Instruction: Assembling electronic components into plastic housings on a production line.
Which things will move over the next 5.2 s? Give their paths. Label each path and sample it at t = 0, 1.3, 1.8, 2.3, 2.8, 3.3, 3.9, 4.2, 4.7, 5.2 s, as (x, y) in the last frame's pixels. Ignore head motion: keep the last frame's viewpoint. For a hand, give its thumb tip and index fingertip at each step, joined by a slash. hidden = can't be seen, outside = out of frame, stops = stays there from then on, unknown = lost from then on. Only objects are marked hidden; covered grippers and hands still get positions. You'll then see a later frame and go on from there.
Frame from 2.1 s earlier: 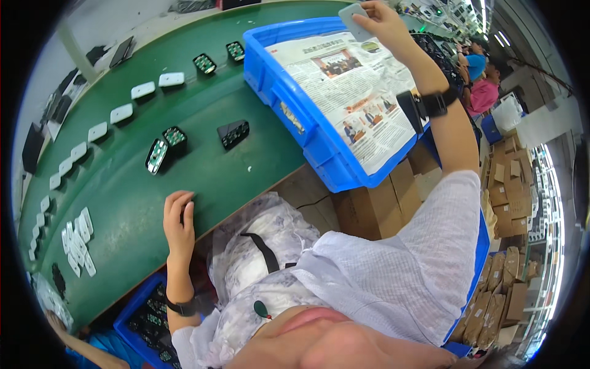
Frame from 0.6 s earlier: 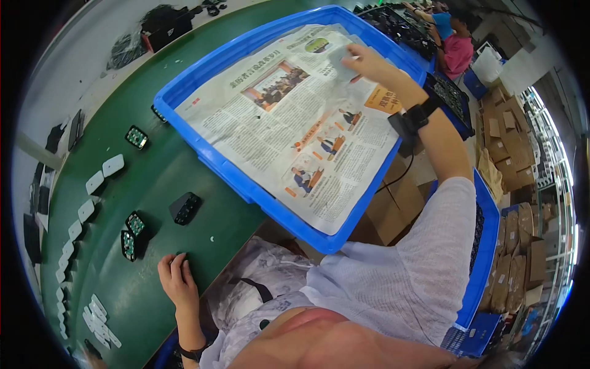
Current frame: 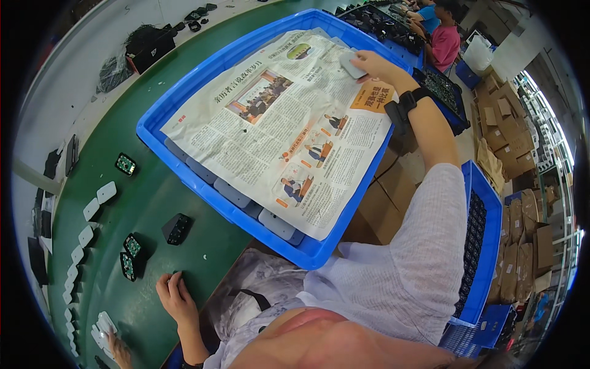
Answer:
grey and black plastic housing: (352, 65) (375, 65) (317, 69) (261, 126) (255, 150) (255, 156) (287, 151) (285, 140) (321, 98) (195, 105)
newspaper sheet: (281, 125) (289, 123) (279, 134) (279, 134) (279, 134) (279, 134) (279, 134) (279, 134) (298, 124) (294, 104)
left hand: (178, 281)/(176, 274) (176, 279)/(174, 273) (177, 275)/(176, 270) (178, 273)/(177, 268) (178, 272)/(176, 267) (177, 271)/(176, 267) (177, 269)/(176, 264) (177, 272)/(175, 267) (194, 289)/(194, 283) (183, 161)/(184, 128)
right hand: (350, 60)/(349, 60) (370, 57)/(372, 58) (316, 66)/(311, 57) (255, 120)/(253, 110) (248, 148)/(246, 133) (247, 156)/(243, 145) (280, 146)/(274, 136) (283, 134)/(274, 126) (318, 89)/(320, 88) (208, 101)/(207, 78)

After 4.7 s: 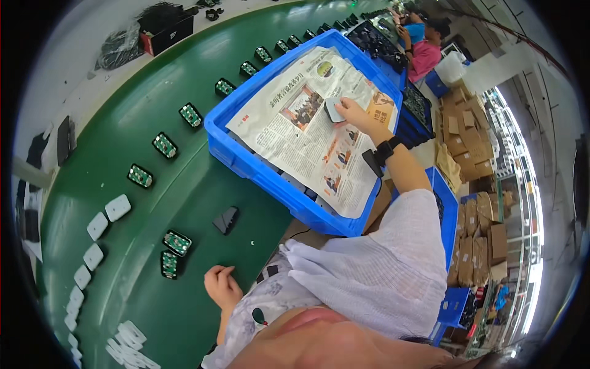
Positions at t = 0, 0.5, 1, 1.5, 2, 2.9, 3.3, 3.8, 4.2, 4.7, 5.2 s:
grey and black plastic housing: (335, 110) (297, 119) (276, 126) (273, 153) (284, 167) (288, 167) (283, 154) (305, 157) (304, 170) (346, 85) (326, 50)
newspaper sheet: (315, 129) (324, 116) (324, 116) (309, 126) (312, 113) (305, 119) (326, 108) stops
left hand: (228, 273)/(230, 267) (273, 159)/(266, 130) (282, 131)/(276, 126) (281, 161)/(272, 154) (290, 176)/(277, 164) (292, 176)/(277, 161) (289, 160)/(278, 153) (311, 169)/(300, 157) (313, 182)/(297, 170) (321, 181)/(309, 156) (313, 200)/(311, 179)
right hand: (335, 103)/(334, 101) (311, 120)/(300, 96) (341, 64)/(338, 60) (346, 71)/(345, 79) (349, 60)/(354, 53) (318, 58)/(324, 49) (329, 66)/(331, 58) (319, 160)/(309, 144) (321, 174)/(309, 156) (348, 83)/(346, 77) (326, 45)/(327, 44)

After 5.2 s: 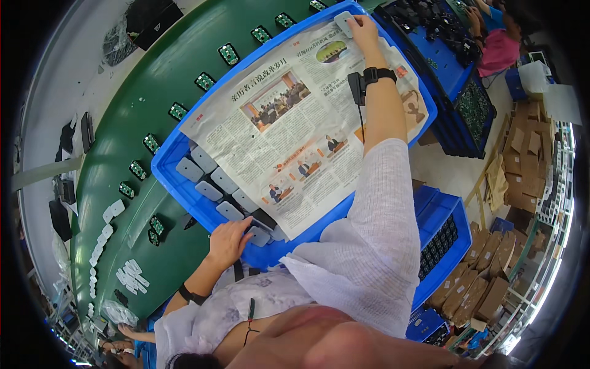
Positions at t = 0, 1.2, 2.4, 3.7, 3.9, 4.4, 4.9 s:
grey and black plastic housing: (346, 24) (352, 21) (343, 31) (367, 35) (367, 47) (388, 75) (401, 84)
newspaper sheet: (300, 125) (300, 125) (300, 125) (300, 125) (296, 133) (334, 122) (344, 143)
left hand: (250, 234)/(250, 217) (248, 235)/(252, 223) (245, 232)/(250, 222) (211, 151)/(186, 142) (214, 138)/(197, 135) (300, 178)/(300, 171) (277, 205)/(281, 198)
right hand: (345, 18)/(350, 15) (339, 25)/(357, 15) (338, 37)/(352, 22) (358, 42)/(374, 30) (359, 56)/(375, 43) (382, 81)/(394, 73) (388, 90)/(400, 84)

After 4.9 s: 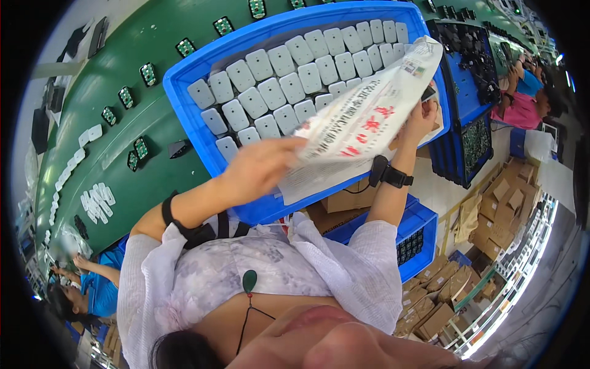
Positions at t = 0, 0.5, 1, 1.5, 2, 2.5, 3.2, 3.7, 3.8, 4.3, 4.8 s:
grey and black plastic housing: (429, 94) (410, 78) (401, 48) (409, 33) (404, 30) (399, 33) (398, 33) (402, 27) (400, 28) (401, 20) (398, 18)
newspaper sheet: (364, 125) (321, 100) (324, 98) stops
left hand: (285, 162)/(293, 156) (224, 98)/(219, 95) (230, 95)/(222, 78) (215, 97)/(207, 71) (216, 102)/(218, 82) (219, 101)/(225, 86) stops
right hand: (415, 95)/(426, 94) (399, 79)/(412, 78) (400, 55)/(412, 45) (393, 30)/(418, 38) (387, 23)/(414, 37) (402, 28)/(405, 31) (401, 30)/(403, 30) (398, 26)/(416, 34) (395, 22)/(417, 33) (403, 17)/(409, 14) (401, 23)/(407, 15)

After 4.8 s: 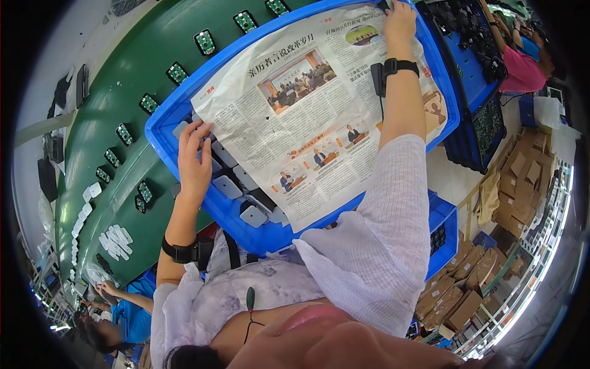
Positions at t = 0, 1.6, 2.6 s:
grey and black plastic housing: (385, 6) (382, 9) (121, 160)
left hand: (207, 139)/(210, 123) (202, 141)/(202, 124) (135, 211)/(124, 207)
right hand: (389, 10)/outside (385, 21)/(393, 13) (130, 197)/(131, 188)

